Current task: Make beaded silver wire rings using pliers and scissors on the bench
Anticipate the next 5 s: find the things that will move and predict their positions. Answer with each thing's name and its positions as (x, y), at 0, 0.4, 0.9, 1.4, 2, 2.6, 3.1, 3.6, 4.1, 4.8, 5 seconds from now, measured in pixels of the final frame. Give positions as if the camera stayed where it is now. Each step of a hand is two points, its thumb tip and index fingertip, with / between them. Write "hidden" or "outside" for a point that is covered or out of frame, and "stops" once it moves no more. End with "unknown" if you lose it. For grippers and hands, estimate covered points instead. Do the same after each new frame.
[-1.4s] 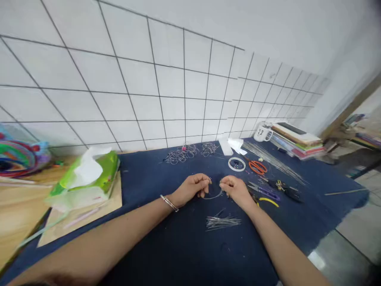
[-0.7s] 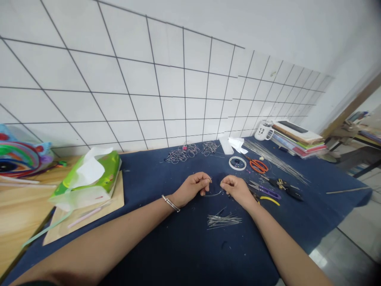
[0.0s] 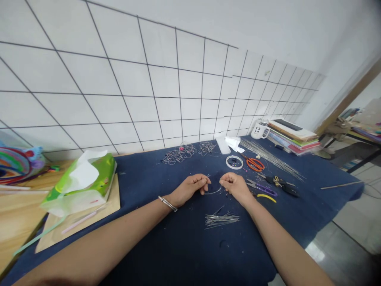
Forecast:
long folded silver wire: (213, 192) (206, 184) (199, 183) (203, 187) (200, 180) (204, 176) (201, 175) (204, 175) (203, 176) stops
left hand: (206, 180)/(210, 184) (191, 164)/(195, 166) (183, 158)/(185, 160) (200, 167)/(203, 170) (189, 160)/(191, 161) (192, 161)/(194, 158) (190, 161)/(191, 159) (196, 166)/(194, 159) (197, 168)/(191, 161) (200, 172)/(196, 166) (200, 171)/(196, 166)
right hand: (222, 182)/(223, 182) (221, 184)/(222, 185) (217, 190)/(216, 192) (210, 194)/(206, 189) (213, 191)/(208, 191) (216, 185)/(209, 188) stops

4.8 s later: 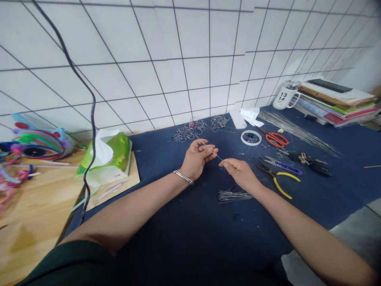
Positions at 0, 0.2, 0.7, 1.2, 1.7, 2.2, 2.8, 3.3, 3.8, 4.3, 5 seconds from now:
long folded silver wire: (217, 156) (217, 156) (213, 153) (212, 151) (212, 155) (218, 156) (215, 155) (211, 149) (208, 162) stops
left hand: (212, 149)/(207, 142) (212, 148)/(207, 142) (198, 137)/(200, 139) (209, 144)/(211, 146) (210, 148)/(213, 150) (207, 144)/(210, 146) (200, 140)/(202, 141) (197, 136)/(192, 127) (219, 167)/(225, 166) stops
right hand: (228, 164)/(220, 166) (228, 164)/(220, 166) (227, 164)/(221, 167) (229, 163)/(222, 166) (227, 166)/(221, 170) (229, 163)/(223, 166) (230, 165)/(224, 167) (236, 160)/(230, 162) (229, 166)/(228, 172) (230, 169)/(228, 175) (234, 169)/(230, 164)

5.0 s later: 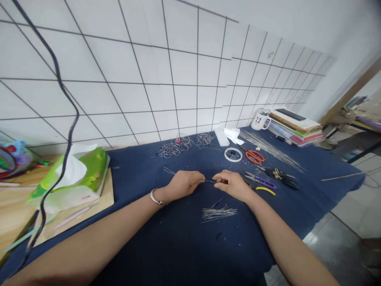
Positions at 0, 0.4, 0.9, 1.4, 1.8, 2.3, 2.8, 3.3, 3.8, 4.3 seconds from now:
long folded silver wire: (192, 179) (193, 181) (192, 182) (192, 181) (192, 180) (204, 164) (205, 169) (205, 168) (204, 174) (198, 172)
left hand: (201, 182)/(206, 182) (201, 185)/(206, 186) (203, 184)/(207, 185) (204, 184)/(207, 184) (204, 183)/(208, 182) (183, 156)/(190, 158) (182, 156)/(188, 157) (182, 155)/(186, 158) (186, 158)/(191, 159) (195, 164)/(199, 166)
right hand: (216, 185)/(213, 180) (217, 186)/(214, 189) (217, 186)/(214, 189) (218, 185)/(216, 188) (220, 183)/(218, 186) (225, 173)/(225, 176) (224, 175)/(224, 177) (224, 174)/(223, 176) (218, 179)/(215, 181) (202, 174)/(201, 178)

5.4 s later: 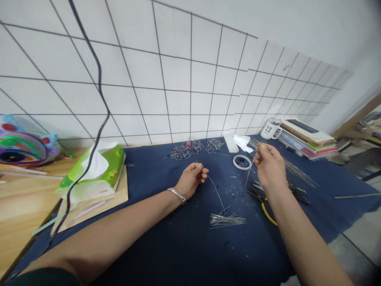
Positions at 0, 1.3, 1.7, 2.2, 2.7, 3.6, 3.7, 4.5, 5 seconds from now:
long folded silver wire: (223, 205) (220, 186) (220, 188) (219, 182) (217, 183) (209, 174) (209, 175) (213, 174) (210, 174)
left hand: (202, 165)/(202, 168) (204, 166)/(207, 166) (202, 165)/(204, 166) (202, 165)/(205, 166) (199, 162)/(202, 164) (196, 160)/(197, 160) (196, 160)/(198, 160) (203, 166)/(204, 165) (207, 169)/(208, 170)
right hand: (265, 145)/(263, 146) (233, 170)/(231, 168) (230, 173)/(227, 171) (239, 168)/(237, 167) (242, 167)/(240, 167) (222, 183)/(217, 187) (219, 187)/(215, 188) (225, 180)/(220, 186) (220, 182)/(216, 184)

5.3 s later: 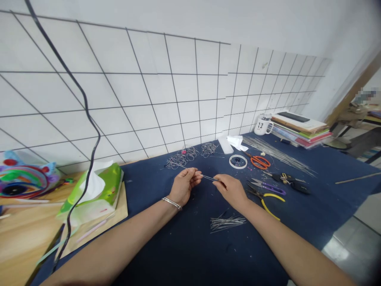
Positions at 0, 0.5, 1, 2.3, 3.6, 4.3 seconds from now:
long folded silver wire: (206, 177) (207, 176) (208, 177) (191, 182) stops
left hand: (194, 170)/(196, 170) (194, 170)/(197, 171) (196, 171)/(198, 171) (205, 184)/(210, 180) stops
right hand: (217, 183)/(214, 180) (219, 182)/(216, 178) (220, 180)/(216, 178) (217, 183)/(214, 178) (229, 178)/(226, 176) (221, 184)/(217, 185)

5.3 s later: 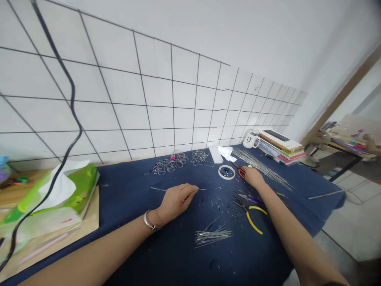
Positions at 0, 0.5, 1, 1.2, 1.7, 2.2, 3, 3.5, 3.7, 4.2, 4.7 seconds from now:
long folded silver wire: (179, 191) (180, 189) (178, 189) (181, 188) (180, 190) (185, 191) (196, 180) (199, 183) (200, 184) (199, 183) (210, 164)
orange-handled scissors: (241, 171) (243, 165) (227, 183) (218, 194) (214, 200) (218, 203) (246, 201) (245, 204) (244, 203) (243, 199) (225, 202)
left hand: (194, 193)/(198, 189) (193, 192)/(198, 188) (191, 186)/(196, 183) (192, 188)/(198, 184) (193, 193)/(200, 190) (196, 193)/(202, 192) (220, 179)/(223, 183) (223, 183)/(225, 187) (222, 183)/(225, 187) (220, 180)/(222, 184) (215, 162)/(215, 162)
right hand: (247, 173)/(245, 171) (242, 166)/(246, 160) (222, 181)/(224, 174) (212, 196)/(213, 189) (207, 204)/(209, 194) (213, 200)/(211, 196) (227, 196)/(226, 197) (226, 199)/(228, 201) (227, 199)/(228, 200) (230, 195)/(231, 191) (224, 209)/(218, 192)

